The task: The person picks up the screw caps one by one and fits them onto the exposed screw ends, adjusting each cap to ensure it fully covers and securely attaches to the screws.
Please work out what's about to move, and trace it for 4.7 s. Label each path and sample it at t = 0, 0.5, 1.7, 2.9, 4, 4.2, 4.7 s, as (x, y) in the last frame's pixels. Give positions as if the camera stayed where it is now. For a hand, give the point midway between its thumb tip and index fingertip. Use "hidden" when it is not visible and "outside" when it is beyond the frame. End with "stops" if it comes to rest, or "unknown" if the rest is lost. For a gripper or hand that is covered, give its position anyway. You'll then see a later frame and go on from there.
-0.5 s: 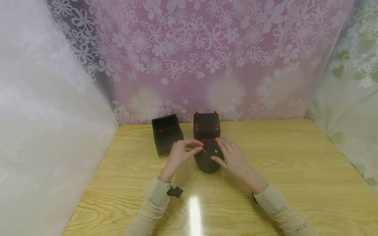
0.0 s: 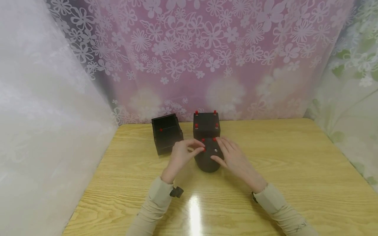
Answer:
left hand: (209, 148) (208, 145) (177, 117) (170, 127) stops

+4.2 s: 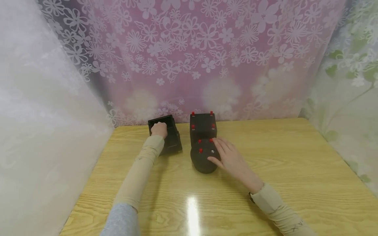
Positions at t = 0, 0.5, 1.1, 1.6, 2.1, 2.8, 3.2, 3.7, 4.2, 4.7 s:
small red screw cap: hidden hidden hidden (168, 139) (176, 139) (187, 141) (193, 140) (204, 141) (211, 145) (212, 148)
left hand: (169, 130) (169, 130) (172, 134) (174, 136) (181, 138) (191, 139) (196, 137) (208, 140) (216, 144) (217, 148)

